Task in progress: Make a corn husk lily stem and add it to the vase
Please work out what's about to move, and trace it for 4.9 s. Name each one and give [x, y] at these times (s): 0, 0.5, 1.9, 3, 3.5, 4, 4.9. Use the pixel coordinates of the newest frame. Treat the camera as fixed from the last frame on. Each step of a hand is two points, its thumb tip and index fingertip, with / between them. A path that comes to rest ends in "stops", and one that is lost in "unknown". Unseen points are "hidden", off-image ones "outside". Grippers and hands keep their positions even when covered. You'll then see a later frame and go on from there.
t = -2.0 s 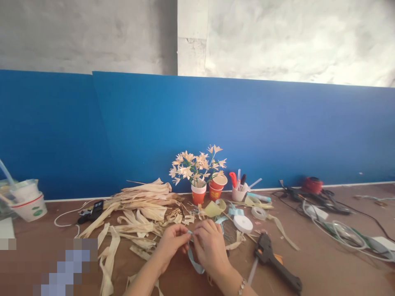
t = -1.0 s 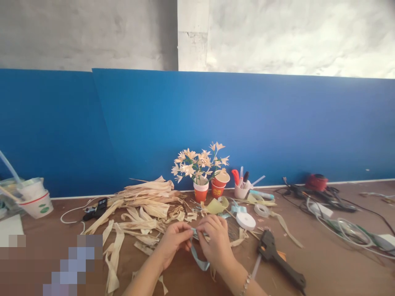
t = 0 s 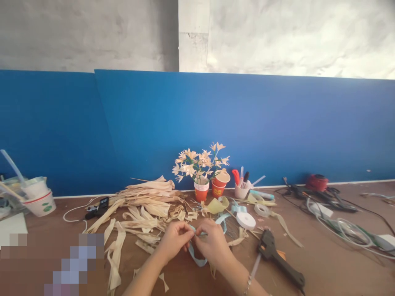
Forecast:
light blue tape strip: [199, 260] [199, 261] [198, 252] [207, 246] [205, 246] [202, 248] [204, 242]
left hand: [196, 232]/[193, 235] [196, 233]/[195, 236] [194, 228]/[193, 234] [203, 236]/[201, 237] [196, 228]/[196, 235] [193, 228]/[195, 232] [192, 224]/[193, 228]
right hand: [197, 236]/[196, 238] [196, 237]/[198, 244] [195, 232]/[195, 235] [199, 221]/[202, 226] [197, 224]/[198, 229] [194, 223]/[195, 229] [222, 239]/[223, 241]

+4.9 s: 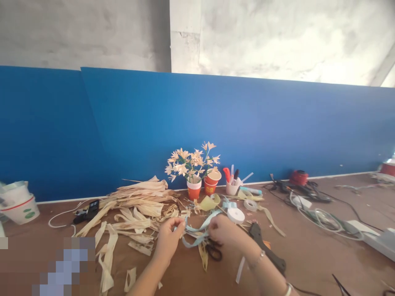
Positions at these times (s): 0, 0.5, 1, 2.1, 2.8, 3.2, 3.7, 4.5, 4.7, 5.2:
black hot glue gun: [262, 245] [259, 240] hidden [208, 233] [208, 233] [208, 231] [208, 232] [247, 228] [252, 238] [255, 243]
light blue tape strip: [197, 238] [197, 239] [194, 245] [193, 248] [193, 248] [193, 248] [194, 249] [198, 242] stops
white ribbon spool: [236, 215] [236, 215] [236, 215] [236, 215] [236, 215] [236, 215] [236, 215] [236, 215] [242, 214] [245, 217]
left hand: [186, 222]/[186, 225] [190, 223]/[189, 228] [188, 223]/[188, 229] stops
right hand: [214, 234]/[215, 236] [268, 244]/[262, 240] unknown

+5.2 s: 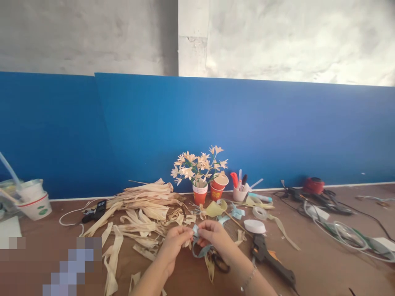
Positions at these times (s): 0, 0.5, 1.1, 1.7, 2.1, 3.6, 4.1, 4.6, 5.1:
left hand: [195, 230]/[194, 238] [190, 231]/[192, 236] [188, 233]/[190, 236] [188, 233]/[190, 237] [187, 234]/[189, 240] [188, 233]/[188, 240] [186, 236]/[190, 238] [191, 234]/[196, 240] [189, 231]/[192, 236]

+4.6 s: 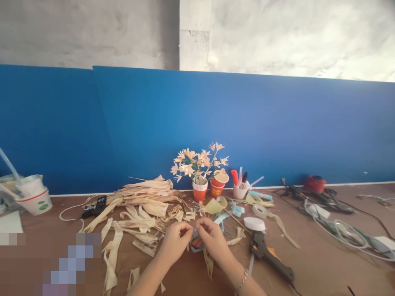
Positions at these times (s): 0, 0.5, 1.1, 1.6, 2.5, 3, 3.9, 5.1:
black-handled scissors: hidden hidden hidden [215, 253] [236, 242] [206, 244] [201, 244] [197, 243]
light blue tape strip: [196, 248] [196, 245] [195, 247] [200, 242] [202, 231] [202, 232] [210, 228] [209, 229]
corn husk lily stem: [193, 231] [191, 230] [191, 230] [185, 231] [184, 227] [184, 226] [189, 230] [189, 231]
left hand: [191, 231]/[195, 237] [189, 227]/[191, 232] [190, 226]/[192, 231] [189, 221]/[188, 228] [186, 218]/[185, 219] [184, 218]/[184, 215] [187, 224]/[185, 224] [187, 223]/[187, 228]
right hand: [194, 224]/[196, 230] [192, 228]/[194, 233] [193, 228]/[194, 231] [227, 249]/[218, 242] [238, 254]/[229, 245] [206, 251]/[204, 244] [196, 250]/[194, 239] [192, 248]/[191, 239]

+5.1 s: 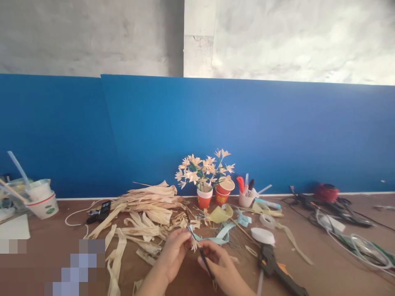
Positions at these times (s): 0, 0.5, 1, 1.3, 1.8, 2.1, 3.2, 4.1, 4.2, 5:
black-handled scissors: [202, 255] [204, 255] [204, 255] [204, 255] [204, 256] [205, 256] [213, 246] [207, 264] stops
light blue tape strip: [214, 239] [216, 239] [219, 238] [219, 237] [220, 236] [221, 235] [204, 246] stops
corn husk lily stem: [194, 242] [194, 243] [195, 244] [195, 245] [197, 248] [197, 248] [192, 242] [190, 246] [190, 246] [198, 228]
left hand: [192, 233]/[191, 238] [193, 235]/[192, 239] [194, 235]/[193, 238] [195, 236]/[194, 238] [195, 238]/[195, 240] [195, 239]/[195, 241] [190, 234]/[190, 232] [191, 230]/[191, 236] [192, 233]/[190, 240] [198, 237]/[197, 230]
right hand: [197, 260]/[196, 251] [198, 260]/[198, 251] [198, 259]/[198, 251] [198, 260]/[198, 250] [199, 260]/[200, 251] [199, 259]/[200, 250] [212, 253]/[210, 240] [215, 261]/[210, 253] [215, 244]/[207, 238] [196, 242]/[196, 250]

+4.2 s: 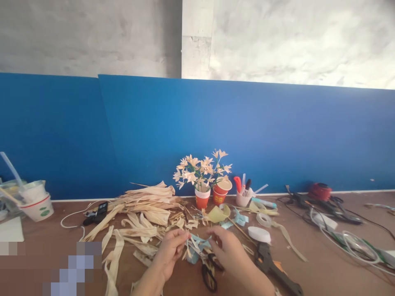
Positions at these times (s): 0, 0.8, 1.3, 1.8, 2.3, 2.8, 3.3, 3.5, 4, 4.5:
corn husk lily stem: [188, 246] [196, 227] [192, 230] [187, 227] [184, 226] [182, 224] [181, 222] [180, 224] [179, 227] hidden
white ribbon spool: [259, 234] [259, 234] [259, 234] [259, 234] [260, 234] [260, 234] [256, 219] [253, 210] stops
left hand: [191, 233]/[188, 240] [196, 237]/[195, 230] [198, 239]/[195, 248] [190, 231]/[186, 224] [186, 229]/[183, 224] [182, 227]/[179, 224] [181, 226]/[179, 223] [178, 226]/[177, 223] [176, 242]/[181, 226] [175, 251]/[183, 234]
right hand: [213, 243]/[205, 237] [194, 242]/[194, 250] [192, 246]/[192, 247] [204, 235]/[202, 238] [248, 229]/[244, 224] [260, 221]/[262, 223] unknown

